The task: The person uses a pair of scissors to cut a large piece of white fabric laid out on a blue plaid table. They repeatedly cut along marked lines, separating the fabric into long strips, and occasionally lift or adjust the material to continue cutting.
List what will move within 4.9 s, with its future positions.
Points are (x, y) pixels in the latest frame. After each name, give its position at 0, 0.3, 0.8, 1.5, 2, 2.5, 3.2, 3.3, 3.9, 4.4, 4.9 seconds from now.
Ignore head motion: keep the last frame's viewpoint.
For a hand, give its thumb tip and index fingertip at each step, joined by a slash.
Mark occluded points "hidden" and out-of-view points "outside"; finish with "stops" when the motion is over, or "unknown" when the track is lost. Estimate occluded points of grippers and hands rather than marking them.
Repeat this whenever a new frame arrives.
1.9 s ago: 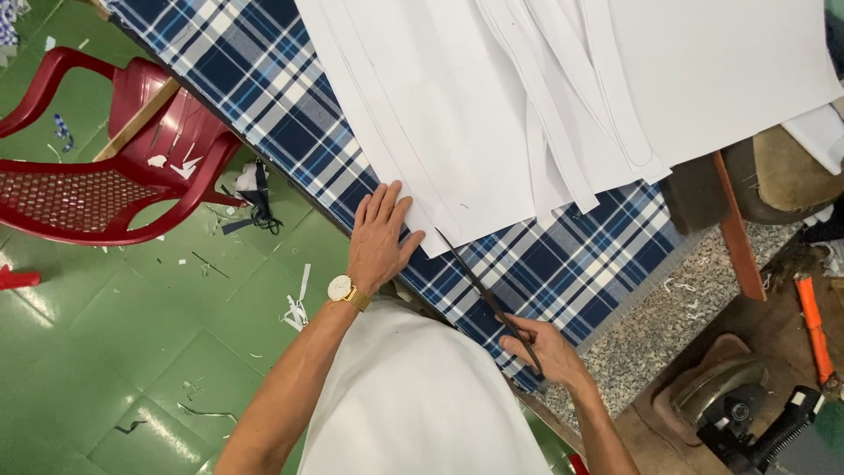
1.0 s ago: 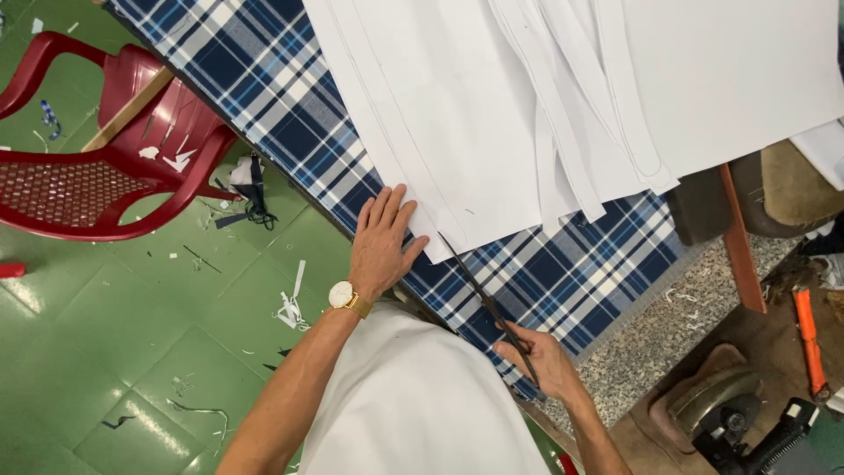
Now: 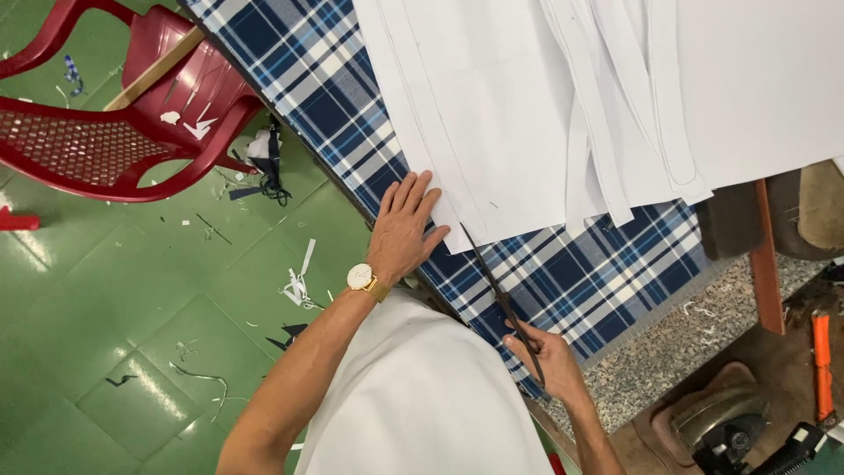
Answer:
black tailor scissors: (504, 301) (502, 301) (494, 289) (491, 285) (490, 284) (483, 271) (479, 264) (476, 260) (471, 257) (461, 230) (458, 226)
large white fabric sheet: (593, 92) (604, 89) (603, 86) (605, 79) (604, 76) (602, 78) (603, 64) (604, 66) (599, 59) (602, 55) (600, 39)
left hand: (447, 227)/(439, 191) (438, 223)/(432, 208) (438, 222)/(431, 211) (433, 221)/(431, 208) (436, 223)/(431, 210) (438, 224)/(430, 210) (410, 167)/(405, 162) (410, 169)/(405, 162) (410, 169)/(405, 162) (410, 168)/(406, 160) (408, 154)/(402, 154)
right hand: (506, 341)/(507, 322) (507, 342)/(506, 324) (493, 327)/(496, 309) (491, 325)/(493, 309) (491, 322)/(490, 308) (477, 302)/(488, 293) (479, 302)/(477, 292) (478, 297)/(482, 287) (469, 287)/(471, 279) (453, 265)/(464, 258) (452, 263)/(461, 254)

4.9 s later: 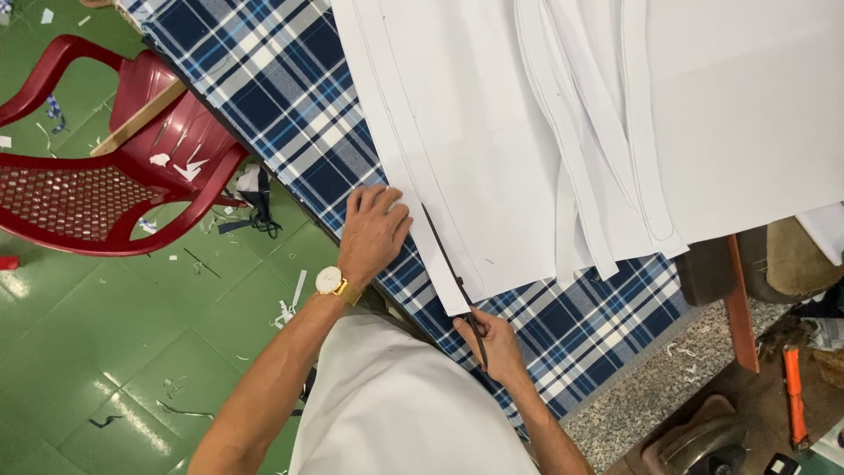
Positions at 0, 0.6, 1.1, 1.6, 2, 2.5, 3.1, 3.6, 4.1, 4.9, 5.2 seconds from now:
black tailor scissors: (459, 285) (451, 269) (449, 265) (438, 243) (438, 243) (438, 244) (438, 245) (426, 217) (422, 205) (407, 174) (402, 165)
large white fabric sheet: (587, 121) (583, 116) (579, 109) (585, 103) (585, 92) (584, 86) (577, 78) (580, 80) (584, 71) (592, 49) (593, 46)
left hand: (409, 219)/(403, 218) (397, 185)/(393, 184) (397, 186)/(394, 184) (396, 187)/(393, 183) (396, 183)/(392, 182) (377, 139)/(373, 135) stops
right hand: (455, 324)/(461, 311) (450, 301)/(459, 291) (446, 298)/(455, 289) (428, 284)/(440, 268) (433, 284)/(438, 275) (433, 285)/(442, 273) (437, 292)/(445, 269) (418, 259)/(429, 247) (415, 234)/(417, 233) (397, 202)/(399, 211) (393, 196)/(397, 202)

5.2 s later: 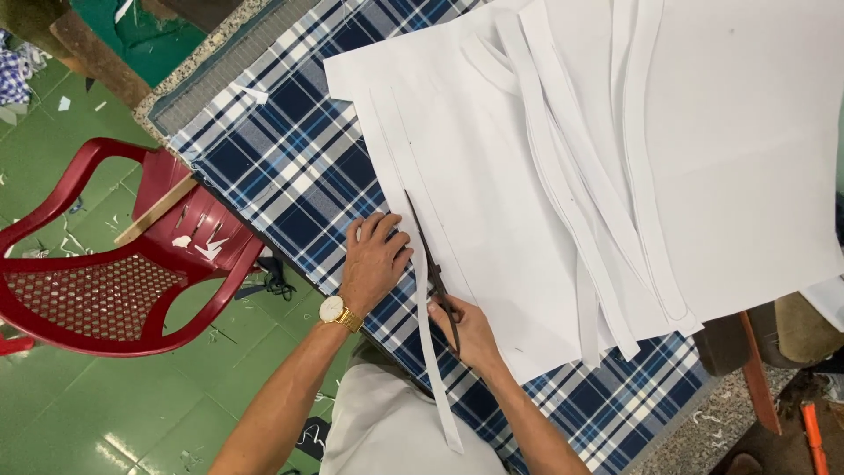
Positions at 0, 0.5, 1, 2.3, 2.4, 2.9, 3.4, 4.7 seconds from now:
black tailor scissors: (434, 272) (435, 272) (433, 269) (426, 250) (426, 250) (423, 243) (419, 230) (402, 196)
large white fabric sheet: (604, 169) (614, 162) (620, 161) stops
left hand: (410, 250)/(406, 244) (402, 226)/(397, 224) (385, 190)/(379, 180) (396, 193)/(374, 162) stops
right hand: (429, 305)/(430, 304) (433, 308)/(429, 305) (430, 312)/(424, 301) (420, 281)/(424, 279) (420, 279)/(426, 279) (416, 273)/(419, 277) (411, 258)/(410, 262) (393, 229)/(394, 236)

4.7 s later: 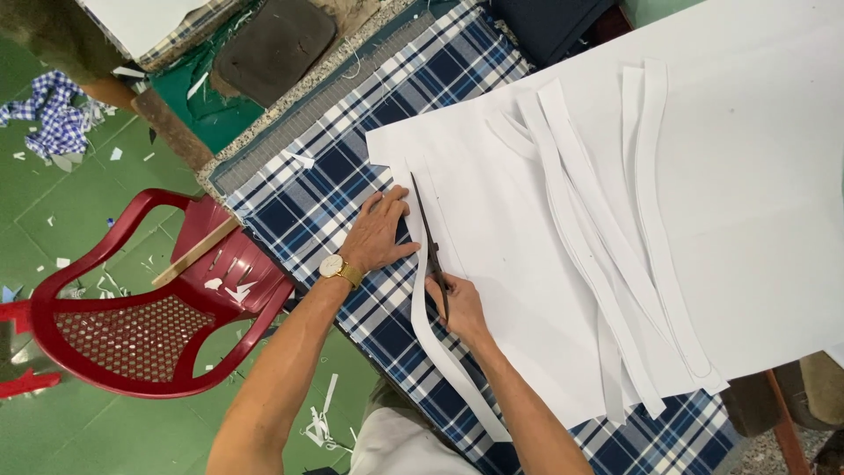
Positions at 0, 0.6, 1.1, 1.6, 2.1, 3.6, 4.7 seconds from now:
black tailor scissors: (433, 251) (425, 232) (453, 272) (564, 399) (431, 323) (331, 186) outside
large white fabric sheet: (636, 218) (637, 221) (634, 232) (634, 232) (634, 232) (594, 231) (661, 240)
left hand: (424, 250)/(406, 219) (422, 250)/(404, 220) (423, 247)/(408, 222) (390, 354)/(382, 332) (365, 154)/(355, 125) (398, 141)/(391, 139) (463, 239)/(444, 238)
right hand: (424, 282)/(424, 288) (412, 256)/(416, 277) (447, 304)/(451, 305) (551, 441)/(547, 421) (426, 358)/(412, 347) (305, 193)/(288, 206) outside

